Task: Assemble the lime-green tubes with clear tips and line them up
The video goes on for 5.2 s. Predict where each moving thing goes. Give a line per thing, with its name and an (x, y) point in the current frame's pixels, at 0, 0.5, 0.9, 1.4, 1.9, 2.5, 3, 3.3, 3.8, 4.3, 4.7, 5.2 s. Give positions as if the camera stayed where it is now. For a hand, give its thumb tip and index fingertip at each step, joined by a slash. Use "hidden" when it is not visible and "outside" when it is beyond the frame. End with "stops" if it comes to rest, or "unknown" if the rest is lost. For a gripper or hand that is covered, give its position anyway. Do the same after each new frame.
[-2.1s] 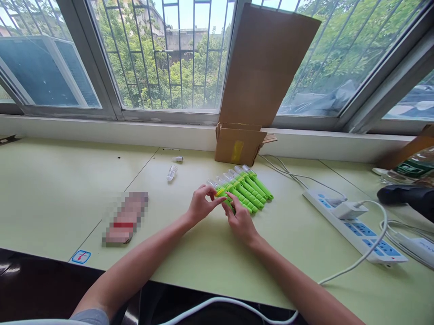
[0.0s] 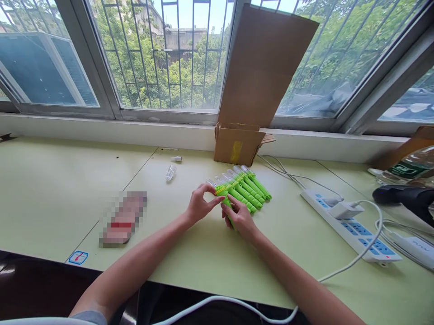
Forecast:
right hand: (222, 204)/(220, 199) (223, 204)/(223, 207) (225, 204)/(226, 209) (225, 204)/(224, 209) (222, 209)/(223, 208) (222, 210)/(223, 207) (220, 211)/(222, 208) (220, 208)/(225, 205) (223, 206)/(224, 205) (224, 205)/(225, 208) (225, 205)/(224, 207) (227, 206)/(227, 209)

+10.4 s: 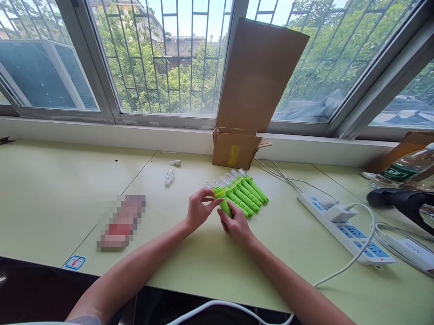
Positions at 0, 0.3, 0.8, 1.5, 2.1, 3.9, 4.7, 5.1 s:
right hand: (219, 211)/(220, 211) (219, 209)/(219, 209) (219, 210)/(223, 214) (220, 211)/(221, 202) (221, 210)/(221, 208) (222, 208)/(224, 214) (220, 210)/(225, 218) (220, 210)/(225, 211)

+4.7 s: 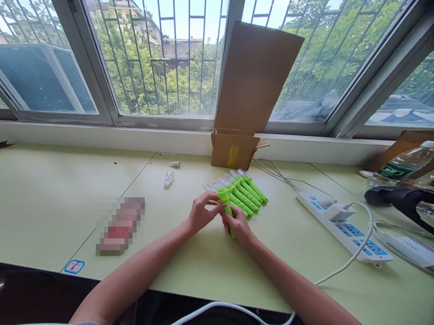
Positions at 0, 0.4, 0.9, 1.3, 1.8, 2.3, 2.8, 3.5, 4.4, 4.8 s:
right hand: (219, 211)/(224, 219) (219, 210)/(224, 212) (220, 209)/(221, 214) (221, 207)/(221, 199) (222, 207)/(223, 213) (221, 210)/(220, 210) (222, 209)/(222, 206) (221, 210)/(222, 212) (220, 208)/(225, 215) (221, 208)/(224, 216)

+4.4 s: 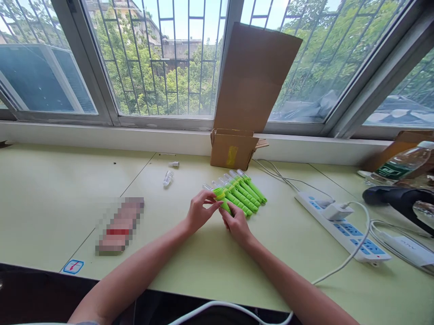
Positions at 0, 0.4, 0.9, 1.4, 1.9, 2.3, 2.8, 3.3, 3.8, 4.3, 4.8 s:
left hand: (221, 204)/(217, 199) (222, 205)/(217, 199) (222, 206)/(217, 200) (221, 205)/(215, 199) (207, 192)/(207, 191) (206, 190)/(205, 191) (209, 191)/(206, 192) (205, 189)/(204, 190) (203, 187)/(202, 191) (195, 187)/(192, 182) (185, 172)/(182, 167)

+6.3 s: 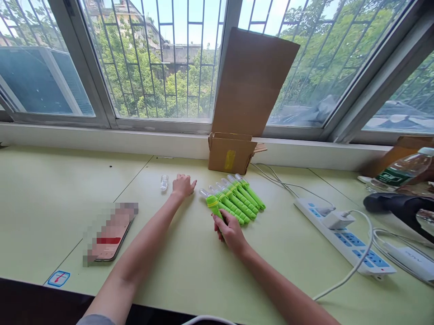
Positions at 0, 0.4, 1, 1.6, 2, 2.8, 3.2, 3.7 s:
lime-green tube: (217, 214) (216, 213) (210, 210) (208, 212) (206, 212) (209, 210) stops
clear plastic tip: hidden hidden (182, 189) (185, 199) (187, 201) (190, 196) (193, 194) (194, 194)
left hand: (196, 182)/(190, 184) (193, 182)/(189, 191) (184, 178)/(182, 184) (188, 183)/(185, 186) (195, 187)/(190, 188) stops
right hand: (214, 217)/(215, 222) (213, 214)/(214, 220) (208, 215)/(209, 206) (209, 219)/(207, 210) (208, 219)/(205, 208) (210, 217)/(210, 209) (212, 213)/(211, 209) (210, 214)/(213, 213)

